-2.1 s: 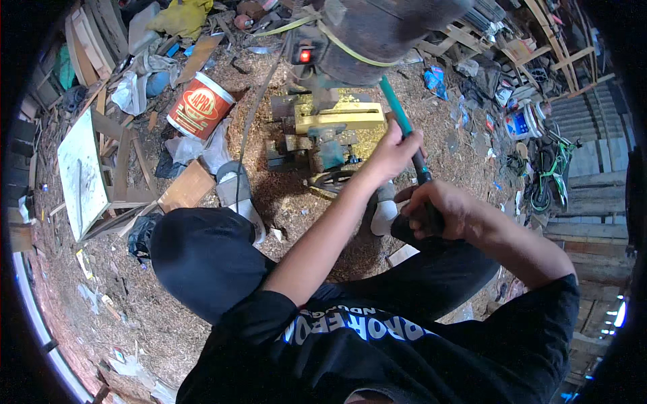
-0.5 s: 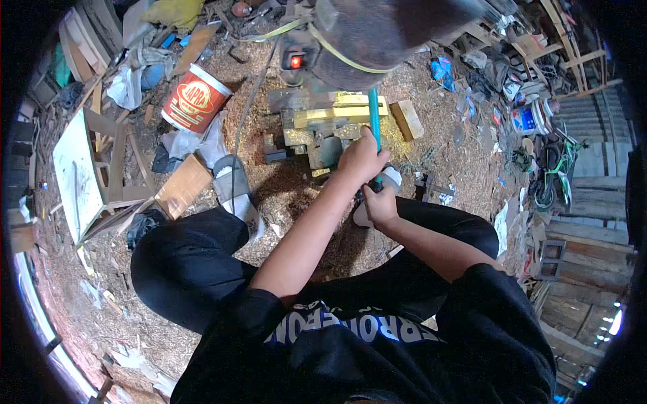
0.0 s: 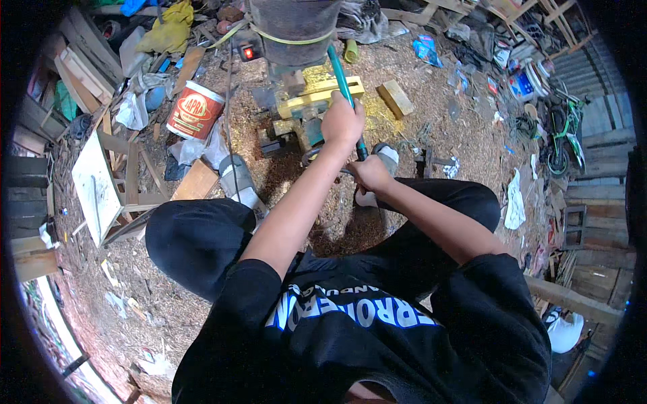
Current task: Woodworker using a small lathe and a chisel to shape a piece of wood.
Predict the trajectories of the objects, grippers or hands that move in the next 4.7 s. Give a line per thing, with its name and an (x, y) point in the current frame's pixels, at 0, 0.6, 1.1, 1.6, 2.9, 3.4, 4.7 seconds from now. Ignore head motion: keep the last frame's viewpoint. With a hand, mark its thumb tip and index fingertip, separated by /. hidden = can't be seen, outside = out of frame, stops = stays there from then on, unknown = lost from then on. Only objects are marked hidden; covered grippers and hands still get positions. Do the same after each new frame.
green feed lever with black grip: (349, 106) (341, 104) (334, 104) (332, 106) (427, 7) outside outside
left hand: (358, 102)/(342, 103) (348, 108)/(335, 109) (345, 104)/(330, 105) (344, 109)/(327, 109) (301, 57)/(325, 83) (283, 178)/(273, 158) (280, 185)/(272, 165)
right hand: (348, 166)/(357, 179) (352, 152)/(350, 172) (368, 146)/(358, 156) (359, 148)/(351, 154) outside (351, 121)/(353, 123) (354, 152)/(361, 156)

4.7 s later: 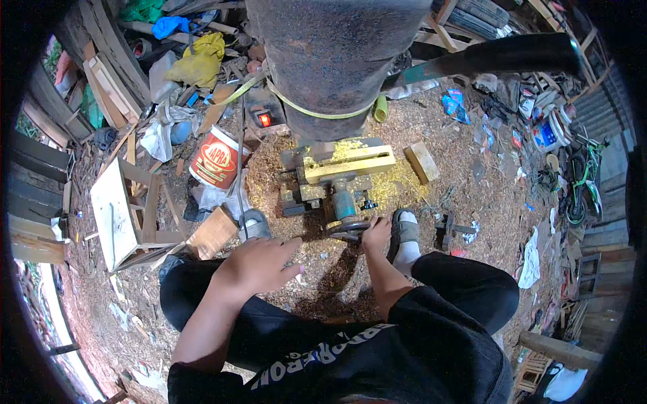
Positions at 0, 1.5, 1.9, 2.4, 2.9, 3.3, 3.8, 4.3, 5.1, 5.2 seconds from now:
green feed lever with black grip: (470, 63) (416, 210) (415, 197) (385, 193) (393, 206) (385, 200) (371, 179) (381, 181) (449, 53) (410, 36)
left hand: (299, 267)/(294, 244) (375, 206)/(419, 167) (376, 203)/(420, 174) (373, 214)/(401, 181) (369, 210)/(393, 186) (376, 216)/(388, 190) (370, 214)/(377, 194) (313, 244)/(333, 220) (342, 255)/(356, 236) (335, 261)/(346, 239)
right hand: (376, 217)/(383, 221) (471, 266)/(447, 262) (433, 252)/(426, 242) (415, 228)/(397, 247) (415, 230)/(398, 243) (409, 228)/(392, 238) (384, 218)/(376, 228) (389, 217)/(385, 223) (505, 56)/(507, 10) (449, 104)/(431, 78)

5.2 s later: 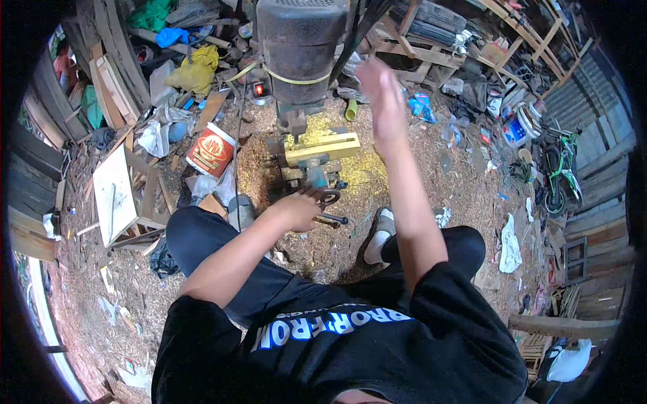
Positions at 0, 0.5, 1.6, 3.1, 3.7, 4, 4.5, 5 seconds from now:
green feed lever with black grip: (356, 38) hidden hidden outside outside outside (384, 125) (364, 145)
left hand: (311, 224)/(321, 207) (310, 235)/(316, 220) (312, 239)/(317, 222) (337, 152)/(326, 152) (339, 165)/(330, 162) (338, 165)/(329, 163) (340, 142)/(344, 134) (361, 140)/(369, 123)
right hand: (383, 78)/(374, 66) (341, 210)/(357, 209) (331, 220)/(359, 214) outside outside outside (408, 127)/(393, 145) (401, 184)/(386, 159)

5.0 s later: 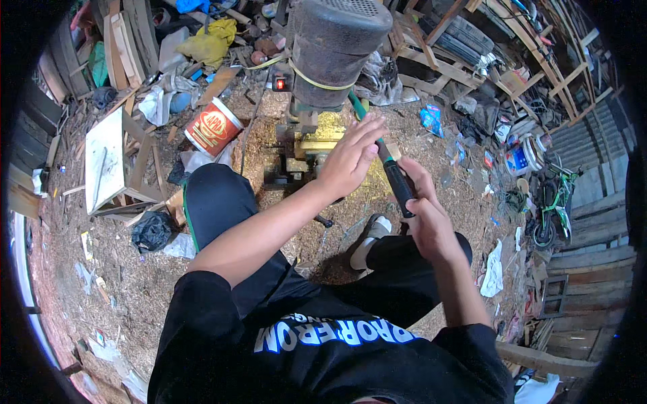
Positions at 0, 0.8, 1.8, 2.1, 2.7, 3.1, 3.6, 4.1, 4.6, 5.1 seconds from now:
green feed lever with black grip: (382, 154) (361, 164) (354, 169) (352, 166) (345, 160) (343, 162) (341, 152) (351, 157) (390, 128) (402, 58)
left hand: (378, 147)/(387, 129) (381, 170)/(366, 175) (387, 163)/(379, 164) (386, 164)/(374, 166) (383, 165)/(368, 168) (381, 168)/(367, 170) (376, 167)/(363, 169) (382, 156)/(373, 164) (376, 117)/(392, 124) (285, 91)/(317, 133)
right hand: (413, 202)/(401, 172) (354, 207)/(364, 220) (347, 214)/(354, 229) (347, 215)/(353, 229) (332, 209)/(342, 218) (324, 207)/(337, 212) (331, 195)/(335, 212) (343, 204)/(353, 215) (417, 141)/(413, 127) (423, 28)/(416, 22)

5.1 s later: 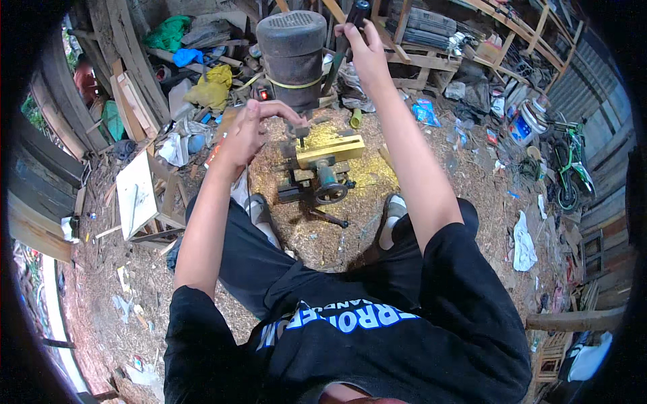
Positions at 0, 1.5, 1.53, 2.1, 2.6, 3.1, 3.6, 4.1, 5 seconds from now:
left hand: (255, 96)/(292, 125) (262, 98)/(235, 79) (262, 98)/(235, 80) (257, 95)/(240, 81) (247, 102)/(239, 90) (226, 107)/(233, 108) (242, 114)/(250, 119) (283, 142)/(284, 159) (309, 187)/(317, 190)
right hand: (348, 28)/(345, 25) (341, 230)/(347, 224) (341, 230)/(347, 224) (338, 227)/(345, 223) (340, 218)/(344, 218) (328, 191)/(348, 182) (328, 184)/(345, 188) (329, 184)/(341, 190) (340, 186)/(340, 190)

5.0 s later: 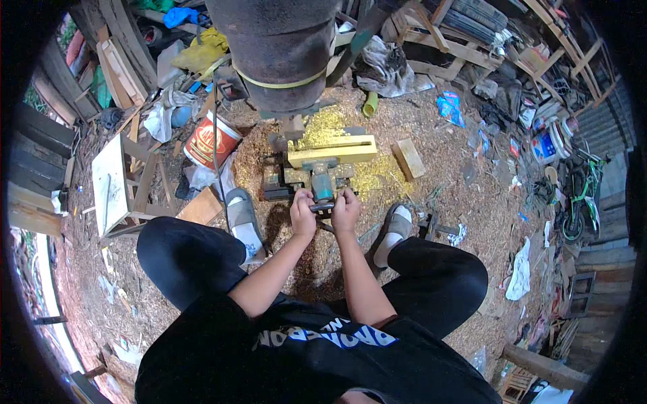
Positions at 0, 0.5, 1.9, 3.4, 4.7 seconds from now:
yellow slotted wood block: (332, 150) (332, 150) (332, 150) (328, 151) (423, 167)
left hand: (301, 193)/(311, 198) (315, 186)/(310, 187) (242, 178)/(257, 176) (265, 220)/(270, 213) (311, 247)/(316, 228)
right hand: (339, 196)/(339, 201) (342, 194)/(334, 197) (329, 199)/(348, 200) (353, 160)/(365, 143) (446, 183)/(457, 157)

